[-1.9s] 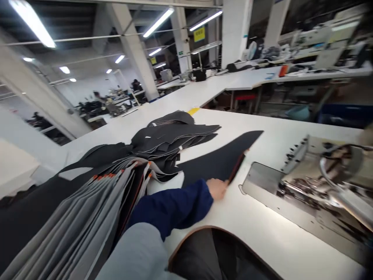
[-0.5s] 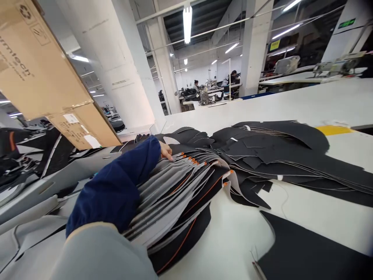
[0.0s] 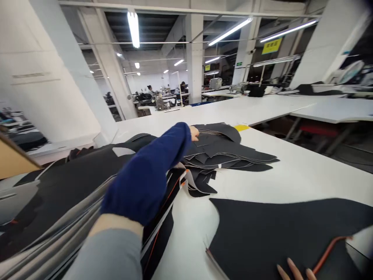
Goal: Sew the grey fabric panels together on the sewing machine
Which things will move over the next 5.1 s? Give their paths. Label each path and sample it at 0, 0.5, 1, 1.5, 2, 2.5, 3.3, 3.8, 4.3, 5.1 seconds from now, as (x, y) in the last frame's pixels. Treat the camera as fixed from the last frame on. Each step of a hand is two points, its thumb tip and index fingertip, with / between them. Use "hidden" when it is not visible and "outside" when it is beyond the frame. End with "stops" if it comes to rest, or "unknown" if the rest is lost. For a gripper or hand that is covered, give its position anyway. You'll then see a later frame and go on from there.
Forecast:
black fabric panel with orange piping: (248, 230) (260, 250) (258, 242) (322, 258) (313, 259) (323, 257) (331, 257) (317, 266) (309, 254) (326, 246)
curved grey fabric panel: hidden hidden (282, 174) outside outside outside outside outside outside outside
left hand: (197, 140)/(196, 138) (226, 150)/(218, 144) (271, 190)/(270, 191) outside/(314, 271) outside outside outside outside outside outside

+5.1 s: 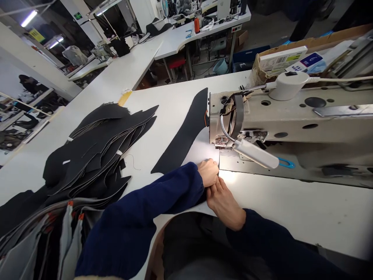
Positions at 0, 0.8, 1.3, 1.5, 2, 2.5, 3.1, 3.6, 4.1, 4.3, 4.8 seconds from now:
black fabric panel with orange piping: (182, 140) (182, 132) (182, 129) (181, 127) (178, 127) (176, 128) (173, 131) stops
curved grey fabric panel: (201, 152) (199, 143) (200, 141) (199, 138) (197, 133) (196, 129) (195, 131) (193, 129) (192, 129) (192, 128) (192, 126)
left hand: (214, 174)/(213, 171) (215, 167)/(214, 165) (212, 170)/(211, 170) (214, 168)/(211, 168) (214, 162)/(215, 160) (216, 155)/(215, 159) (213, 162)/(215, 162) (204, 170)/(210, 164) (209, 166)/(212, 161) (208, 166)/(212, 163) (211, 163)/(213, 158)
right hand: (211, 194)/(208, 185) (210, 183)/(208, 178) (209, 184)/(206, 177) (209, 181)/(206, 174) (209, 177)/(207, 171) (211, 174)/(208, 168) (212, 175)/(208, 169) (211, 173)/(211, 165) (217, 172)/(214, 165) (220, 171)/(218, 170) (219, 168)/(214, 162)

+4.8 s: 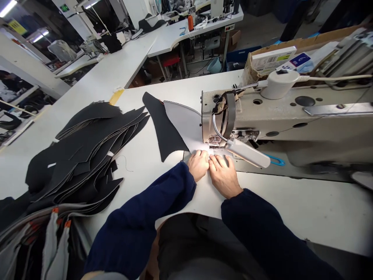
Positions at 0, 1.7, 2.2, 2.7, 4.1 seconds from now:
black fabric panel with orange piping: (164, 130) (176, 142) (169, 199) outside hidden
curved grey fabric panel: (186, 124) (202, 148) (209, 218) hidden hidden
sewn grey and black panel with long tail: hidden outside outside outside (84, 131)
left hand: (205, 162)/(208, 157) (212, 167)/(213, 160) outside outside (82, 244)/(84, 228)
right hand: (213, 166)/(208, 161) (241, 200)/(238, 197) (230, 223)/(223, 204) unknown

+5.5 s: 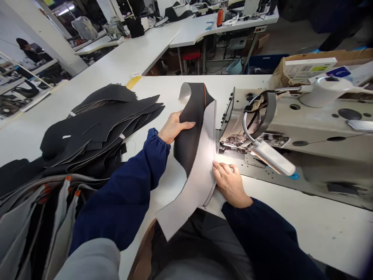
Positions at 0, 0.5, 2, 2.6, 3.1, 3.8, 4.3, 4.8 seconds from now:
sewn grey and black panel with long tail: (197, 152) (203, 147) (203, 146) (204, 148) (204, 146) stops
left hand: (197, 124)/(194, 117) (208, 115)/(205, 109) (199, 164)/(190, 148) (201, 166)/(192, 148) unknown
right hand: (219, 173)/(213, 169) (226, 163)/(222, 160) outside outside unknown

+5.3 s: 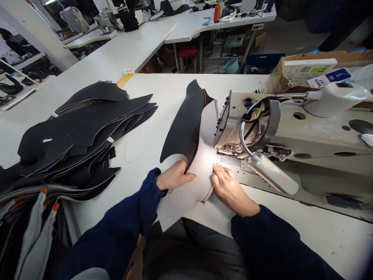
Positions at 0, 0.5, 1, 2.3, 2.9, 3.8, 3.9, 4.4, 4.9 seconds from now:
sewn grey and black panel with long tail: (197, 148) (197, 149) (198, 147) (198, 143) (196, 142) (195, 142) (195, 142) (193, 140) (191, 140)
left hand: (195, 173)/(185, 169) (196, 174)/(183, 170) (196, 174)/(185, 171) (198, 168)/(188, 167) (197, 165)/(184, 165) (199, 163)/(184, 167) stops
right hand: (217, 180)/(213, 178) (214, 188)/(209, 178) (214, 187)/(210, 177) (215, 179)/(211, 170) (213, 180)/(210, 171) (212, 179)/(209, 171) (213, 178)/(209, 170) (211, 180)/(207, 173) (213, 177)/(209, 171)

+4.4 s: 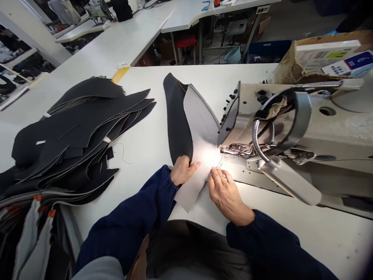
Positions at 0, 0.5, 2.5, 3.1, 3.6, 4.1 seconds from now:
sewn grey and black panel with long tail: (194, 138) (192, 138) (190, 124) (194, 131) (192, 131) (170, 135)
left hand: (202, 161)/(185, 167) (199, 161)/(190, 168) (206, 152)/(201, 159) (211, 156)/(202, 161) (208, 153)/(203, 160) (179, 158)/(177, 160)
right hand: (215, 181)/(210, 173) (217, 178)/(213, 171) (356, 253)/(338, 241) unknown

